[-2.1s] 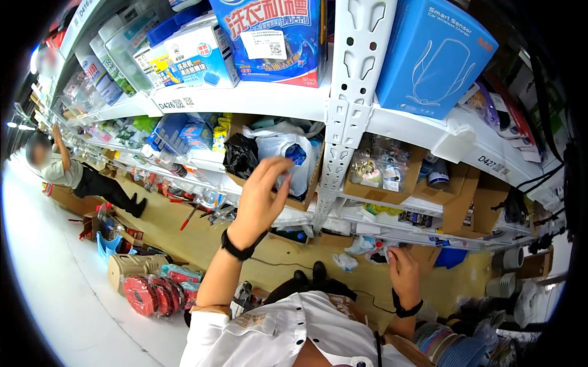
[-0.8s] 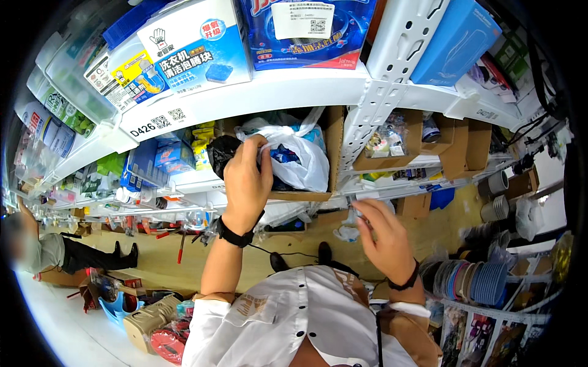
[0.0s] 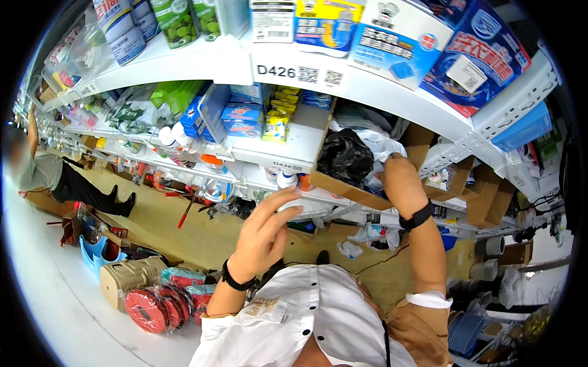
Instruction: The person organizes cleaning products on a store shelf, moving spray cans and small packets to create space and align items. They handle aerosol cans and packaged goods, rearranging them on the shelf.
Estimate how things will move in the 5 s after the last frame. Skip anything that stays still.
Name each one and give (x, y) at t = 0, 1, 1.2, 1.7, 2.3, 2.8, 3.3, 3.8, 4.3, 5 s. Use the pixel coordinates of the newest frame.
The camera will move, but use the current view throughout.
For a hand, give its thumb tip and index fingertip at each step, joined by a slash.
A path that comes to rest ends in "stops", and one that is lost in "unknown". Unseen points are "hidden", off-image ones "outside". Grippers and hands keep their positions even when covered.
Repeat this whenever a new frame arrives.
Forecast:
left hand: (279, 224)/(299, 209) (213, 203)/(220, 191) (213, 203)/(220, 189) (221, 212)/(229, 195) (191, 217)/(192, 205) (167, 192)/(170, 182) (162, 190)/(165, 178) (157, 204)/(158, 197) (151, 215)/(151, 209) (119, 196)/(120, 190)
right hand: (379, 177)/(387, 169) (390, 211)/(397, 198) (399, 218)/(405, 208) (409, 215)/(412, 205) (408, 210)/(412, 201) (375, 238)/(382, 231) (378, 219)/(384, 212) (356, 211)/(359, 209) (350, 200)/(354, 200) (293, 197)/(297, 195)

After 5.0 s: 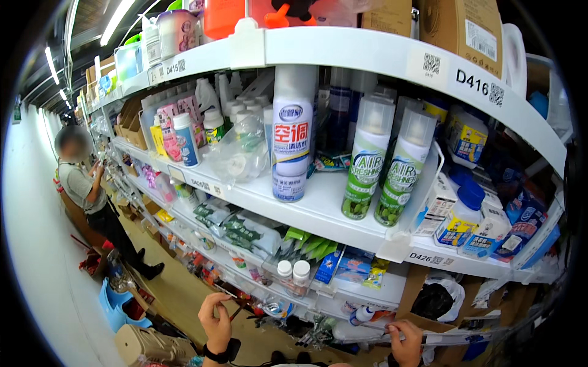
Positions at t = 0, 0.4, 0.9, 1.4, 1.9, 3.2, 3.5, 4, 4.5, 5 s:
blue-white bottle with pump in clear bag: (250, 151) (250, 151) (250, 151) (242, 142) (211, 126) stops
left hand: (220, 302)/(226, 299) (213, 271)/(216, 265) (212, 242)/(213, 231) (249, 179)/(248, 156) (218, 208)/(202, 171) (167, 267)/(166, 256) (167, 265)/(164, 253) (174, 264)/(171, 253) (174, 270)/(172, 259) (173, 270)/(170, 258)
right hand: (394, 329)/(393, 326) (380, 323)/(380, 323) (296, 253)/(320, 228) (297, 178)/(338, 154) (216, 124)/(225, 109) (230, 131)/(242, 119) (225, 129)/(235, 128) (228, 125)/(240, 108) (231, 129)/(236, 108) (243, 113)/(252, 107)

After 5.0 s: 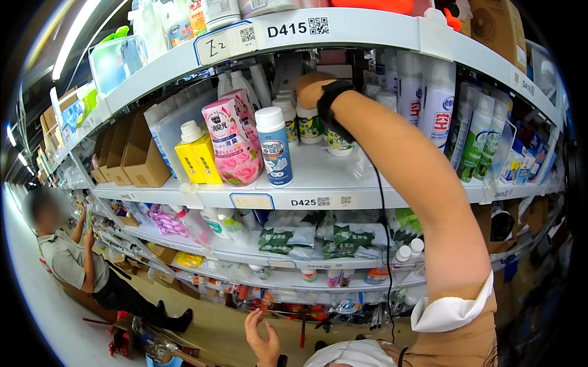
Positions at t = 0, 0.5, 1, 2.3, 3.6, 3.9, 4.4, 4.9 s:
white bottle with green label: (339, 138) (339, 132) (307, 128) (334, 120) (308, 131) stops
blue-white bottle with pump in clear bag: (381, 117) (381, 117) (381, 117) (381, 117) (381, 117) (381, 117) (378, 141) (368, 134)
left hand: (268, 324)/(261, 313) (276, 318)/(270, 306) (274, 320)/(267, 308) (275, 323)/(267, 312) (278, 318)/(272, 306) (285, 311)/(281, 299) (298, 309)/(295, 298) (287, 308)/(285, 298)
right hand: (305, 107)/(308, 99) (323, 120)/(338, 107) (278, 119)/(275, 115) (326, 100)/(328, 92) (300, 113)/(312, 99) (361, 135)/(361, 116) (408, 149)/(397, 144) (363, 109)/(357, 103)

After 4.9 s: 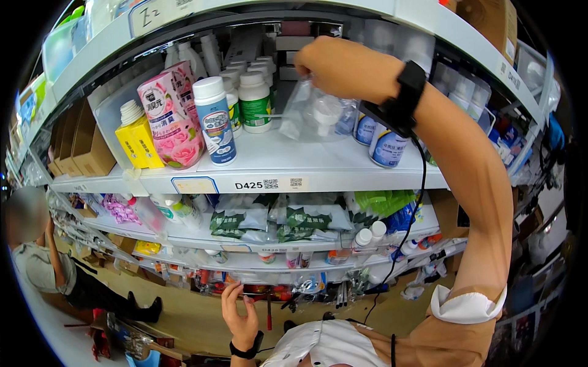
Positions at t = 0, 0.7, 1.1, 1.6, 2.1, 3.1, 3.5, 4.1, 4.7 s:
blue-white bottle with pump in clear bag: (323, 108) (339, 113) (300, 120) (300, 120) (300, 120) (300, 120) (300, 120) (300, 120) (318, 106)
blue-white bottle in clear wrap: (327, 80) (327, 80) (327, 80) (327, 84) (325, 89) (300, 77) (292, 77) (283, 73) (283, 73)
left hand: (244, 298)/(241, 287) (261, 295)/(257, 284) (280, 292)/(279, 279) (270, 295)/(268, 284) (266, 296)/(263, 287) (252, 296)/(247, 286) (248, 294)/(243, 284) (258, 299)/(253, 289) (258, 307)/(253, 297)
right hand: (320, 81)/(314, 74) (377, 133)/(360, 125) (328, 84)/(336, 75) (336, 70)/(346, 65) (326, 69)/(334, 64) (298, 58)/(304, 46) (289, 59)/(295, 47) (324, 75)/(331, 60) (334, 88)/(319, 69)

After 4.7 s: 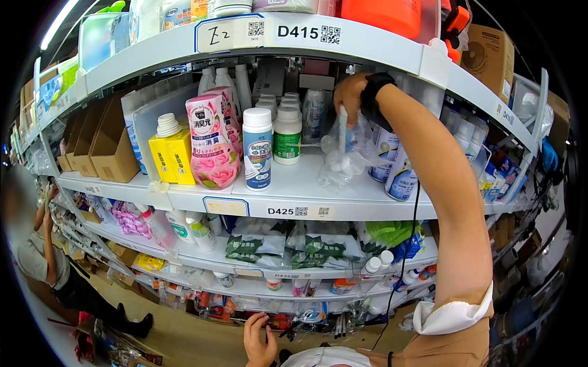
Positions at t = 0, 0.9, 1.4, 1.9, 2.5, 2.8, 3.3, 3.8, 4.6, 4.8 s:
blue-white bottle with pump in clear bag: (348, 145) (330, 142) (335, 142) (329, 139) stops
tall white air-conditioner cleaner spray can: (413, 147) (413, 147) (413, 147) (413, 147) (413, 147) (416, 140) (415, 139) (406, 137) stops
teal and white plastic packets: hidden hidden hidden hidden (429, 163) (429, 163) (429, 163) (424, 157) (418, 149) (433, 167)
left hand: (271, 328)/(267, 317) (269, 327)/(266, 317) (277, 326)/(276, 317) (304, 307)/(308, 295) (383, 210)/(376, 167) (398, 171)/(367, 140) (398, 166)/(377, 151) (400, 168)/(377, 144) (403, 168)/(377, 139) (407, 166)/(375, 138)
right hand: (356, 128)/(341, 110) (320, 115)/(331, 100) (327, 117)/(338, 100) (432, 174)/(434, 150) (401, 187)/(412, 161) (396, 196)/(406, 164) (401, 186)/(399, 167) (391, 163)/(392, 152) (419, 146)/(416, 148) (438, 174)/(434, 170)

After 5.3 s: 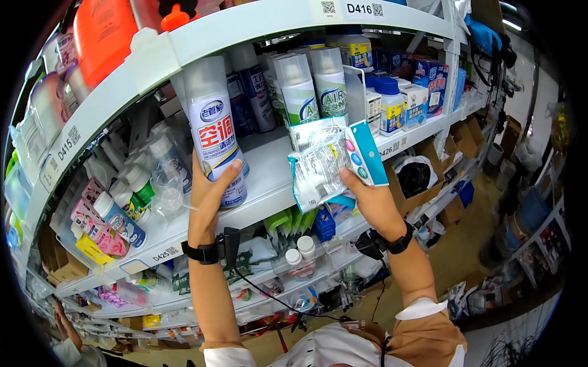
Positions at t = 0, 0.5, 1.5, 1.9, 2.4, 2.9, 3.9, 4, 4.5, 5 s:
tall white air-conditioner cleaner spray can: (215, 136) (222, 131) (188, 145) stops
teal and white plastic packets: (333, 163) (338, 166) (322, 173) (310, 183) (243, 281) (247, 313) (248, 314) (250, 314) (256, 314) (258, 313)
green air freshener spray can: hidden hidden (275, 91) (275, 91) (275, 91) (281, 97) (293, 107) (296, 106) (298, 100) (289, 108)
left hand: (239, 163)/(215, 143) (245, 160)/(229, 149) (222, 164)/(193, 158) (234, 198)/(186, 183) (254, 290)/(253, 273) (259, 321)/(254, 308) (260, 323)/(255, 309) (262, 322)/(256, 309) (266, 322)/(261, 311) (269, 321)/(265, 310)
right hand: (343, 171)/(342, 154) (346, 177)/(341, 159) (340, 184)/(337, 164) (325, 195)/(322, 180) (277, 291)/(260, 272) (297, 138)/(264, 117) (310, 83)/(295, 63) (299, 77)/(291, 64) (291, 73)/(281, 56) (283, 77)/(283, 59)

